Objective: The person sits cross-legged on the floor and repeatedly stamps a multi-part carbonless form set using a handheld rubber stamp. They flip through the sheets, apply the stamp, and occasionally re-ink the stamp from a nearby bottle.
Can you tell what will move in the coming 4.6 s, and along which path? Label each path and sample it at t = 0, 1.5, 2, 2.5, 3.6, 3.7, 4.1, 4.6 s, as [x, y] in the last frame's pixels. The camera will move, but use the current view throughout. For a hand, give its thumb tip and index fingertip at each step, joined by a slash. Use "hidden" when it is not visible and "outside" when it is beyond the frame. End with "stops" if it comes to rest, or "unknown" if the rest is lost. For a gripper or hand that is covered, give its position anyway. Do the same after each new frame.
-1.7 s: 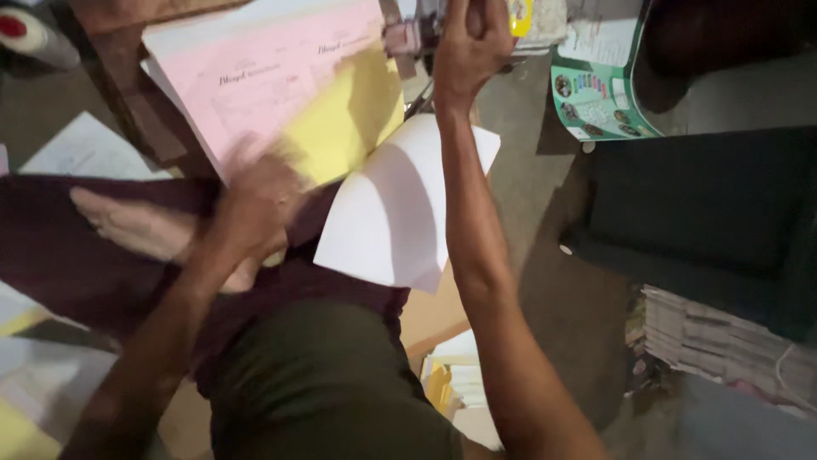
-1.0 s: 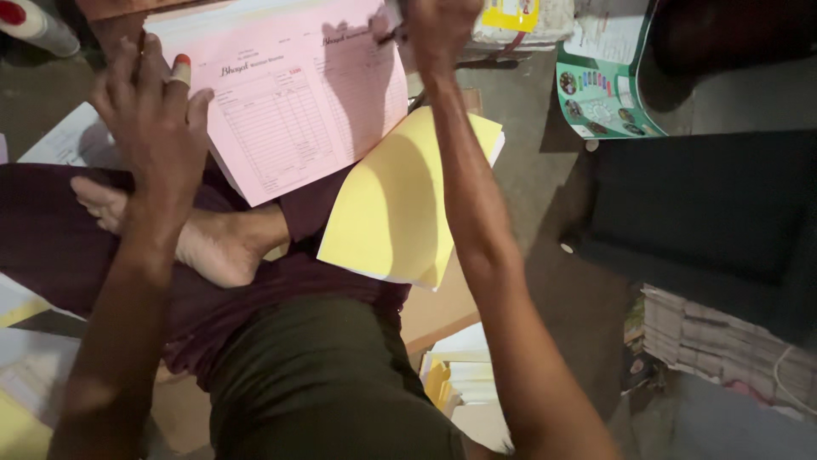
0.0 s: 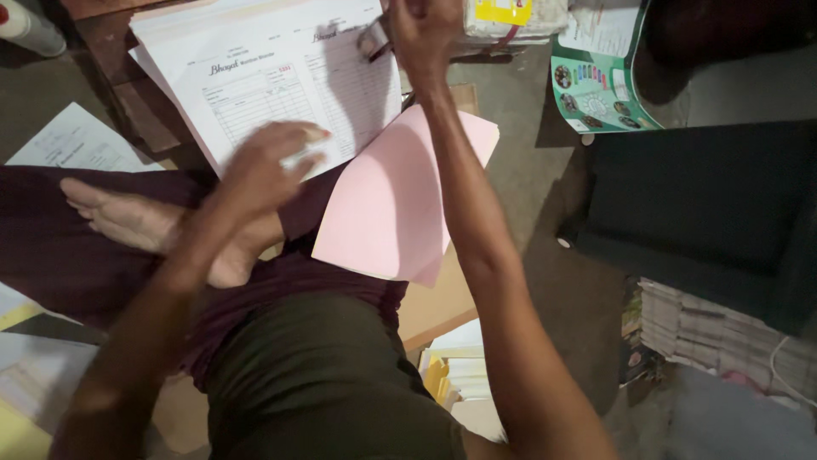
metal numbering stamp with brown knob: [378, 38] [373, 38] [374, 42] hidden [376, 31] [370, 28] [342, 32] [349, 34]
left hand: [324, 164]/[327, 147] [223, 99]/[199, 64] [299, 171]/[298, 156] [321, 201]/[322, 191] [226, 133]/[178, 91] [217, 121]/[148, 79] [211, 103]/[145, 62] [205, 95]/[155, 62]

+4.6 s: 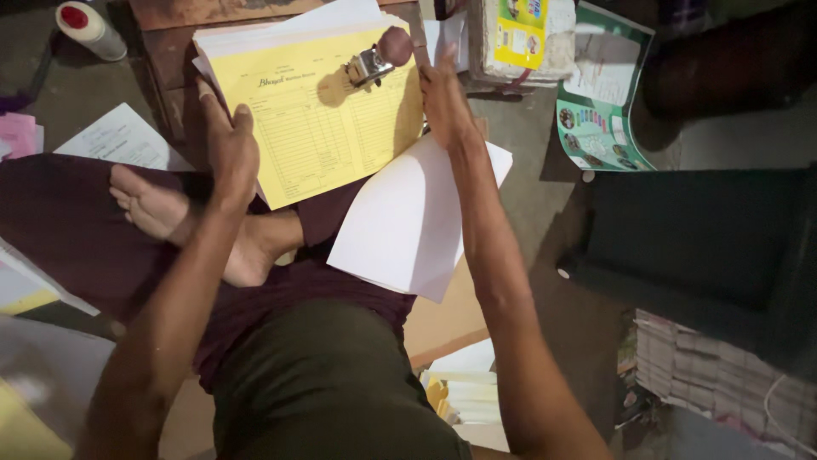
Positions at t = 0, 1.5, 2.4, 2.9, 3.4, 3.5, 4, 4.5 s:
metal numbering stamp with brown knob: [377, 60] [365, 78] [439, 48] [403, 72] [416, 48] [431, 46] [400, 106] [373, 64]
clipped set of pink, yellow and white forms: [347, 134] [348, 143] [358, 143] [377, 136] stops
left hand: [242, 107]/[200, 75] [273, 134]/[265, 124] [358, 224]/[362, 220] [309, 162]/[312, 152] [297, 159]/[301, 150] [297, 160]/[301, 149] [282, 148]/[287, 139] [389, 46]/[380, 17]
right hand: [454, 48]/[416, 62] [374, 59]/[377, 30] [462, 17]/[473, 42] [419, 31]/[431, 44] [446, 23]/[455, 45] [462, 25]/[470, 47] [412, 83]/[420, 66] [413, 53]/[390, 40]

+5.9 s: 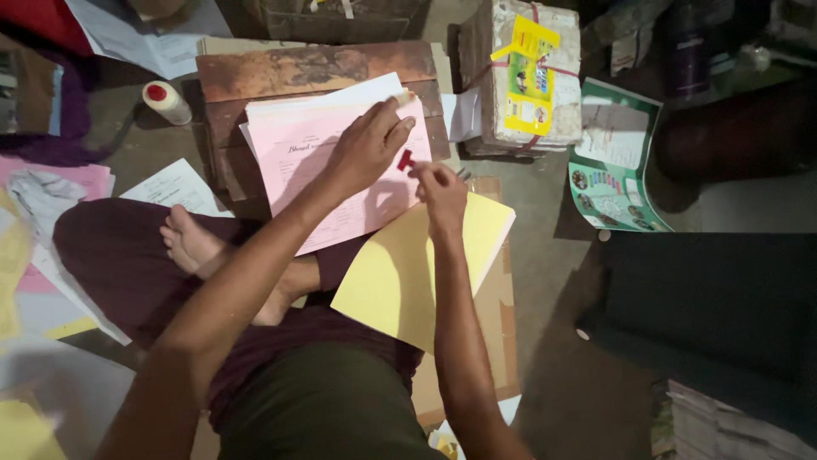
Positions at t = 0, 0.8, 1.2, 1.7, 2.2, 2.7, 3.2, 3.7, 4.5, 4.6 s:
white ink bottle with red cap: [166, 102] [168, 102] [162, 78] [336, 206] [376, 218] [379, 219] [369, 217] [354, 223] [348, 222] [343, 228]
small red ink pad: [406, 161] [365, 250] [356, 230] [368, 217] [368, 219] [365, 221] [361, 222] [360, 224] stops
left hand: [408, 122]/[405, 106] [197, 106]/[137, 97] [199, 102]/[153, 72] [297, 210]/[334, 171] [328, 210]/[363, 182] [339, 219]/[361, 186] [329, 213]/[351, 183] [313, 221]/[336, 188] [310, 223]/[337, 189] [306, 227]/[337, 195]
right hand: [418, 168]/[413, 168] [380, 254]/[370, 253] [378, 236]/[366, 236] [392, 228]/[380, 233] [393, 229]/[379, 232] [390, 229]/[373, 230] [386, 230]/[368, 231] stops

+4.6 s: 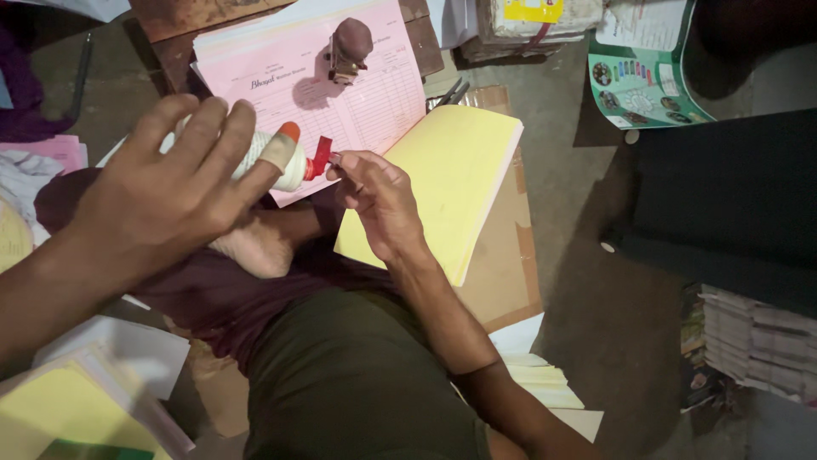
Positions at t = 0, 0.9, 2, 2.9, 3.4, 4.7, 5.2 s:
metal numbering stamp with brown knob: [349, 50] [349, 50] [349, 50] [349, 50] [349, 50] [343, 33] [365, 30]
white ink bottle with red cap: [274, 160] [258, 140] [91, 53] [112, 71] stops
small red ink pad: [323, 155] [312, 162] [301, 182] [421, 112] [412, 84] [364, 41] hidden
left hand: [246, 162]/[273, 118] [236, 161]/[250, 103] [123, 57]/[68, 41] [180, 150]/[125, 139] [285, 38]/[255, 2] outside [356, 17]/outside
right hand: [352, 160]/[336, 161] [342, 162]/[326, 165] [320, 185]/[313, 181] [442, 125]/[431, 120] [425, 92]/[423, 88] [374, 38]/[378, 50] outside

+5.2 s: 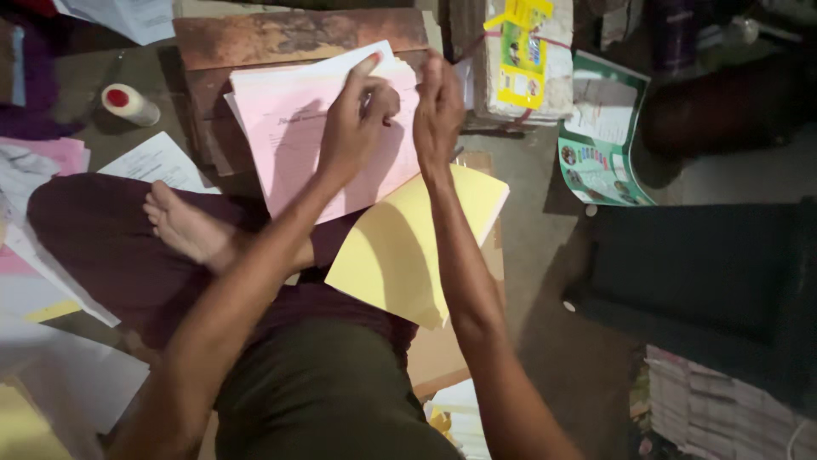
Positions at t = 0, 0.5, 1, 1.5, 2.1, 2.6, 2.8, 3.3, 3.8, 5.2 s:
metal numbering stamp with brown knob: [377, 102] [354, 111] [363, 112] [363, 112] [363, 112] [363, 112] [363, 112] [386, 136] [415, 91] [401, 135]
clipped set of pink, yellow and white forms: [370, 176] [370, 176] [341, 170] [337, 176] [337, 174] [343, 172] [342, 177] [349, 182] [347, 181] [343, 179]
left hand: [377, 95]/[372, 66] [276, 229]/[246, 213] [256, 223]/[270, 212] [237, 224]/[265, 219] [226, 148]/[207, 122] [233, 133]/[220, 110] [241, 151]/[216, 130] [265, 157]/[260, 135] [277, 164]/[275, 152] [291, 207]/[289, 193]
right hand: [423, 70]/[421, 55] [335, 88]/[343, 61] [230, 75]/[241, 54] [221, 99]/[229, 78] [422, 56]/[431, 52] [396, 62]/[404, 61] [399, 68]/[410, 52] [400, 134]/[392, 121] [437, 71]/[445, 78] [420, 111]/[424, 98]

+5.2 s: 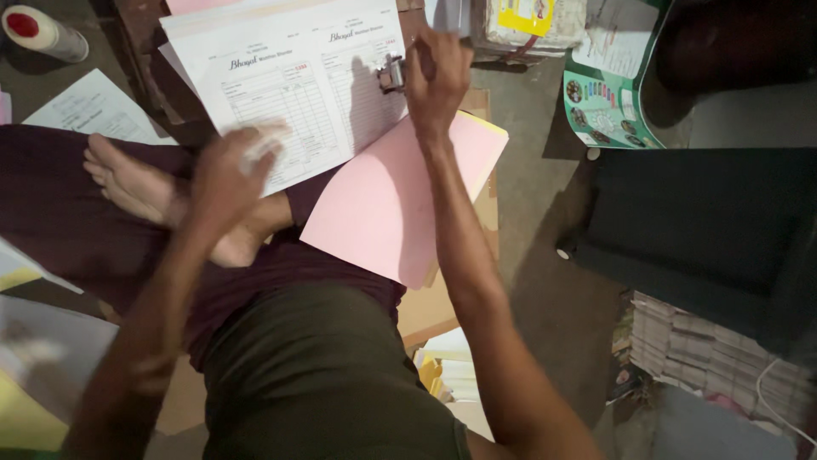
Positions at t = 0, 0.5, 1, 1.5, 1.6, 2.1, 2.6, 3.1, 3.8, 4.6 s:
metal numbering stamp with brown knob: [397, 73] [407, 69] [389, 43] [398, 68] [394, 79] [382, 43] [393, 46] [416, 35] [393, 19] [411, 14]
left hand: [274, 157]/[271, 142] [247, 109]/[239, 107] [354, 216]/[359, 205] [304, 181]/[307, 169] [256, 136]/[251, 119] [332, 193]/[335, 183] [288, 158]/[290, 148] [279, 156]/[280, 155] [251, 122]/[243, 121] [269, 148]/[271, 146]
right hand: [419, 43]/[425, 25] [434, 20]/[438, 15] outside/[417, 1] [420, 27]/[426, 15] [416, 39]/[420, 26] outside/[420, 6] [414, 2]/[425, 4] [452, 1]/[454, 12] outside/[438, 12] outside/[462, 19]

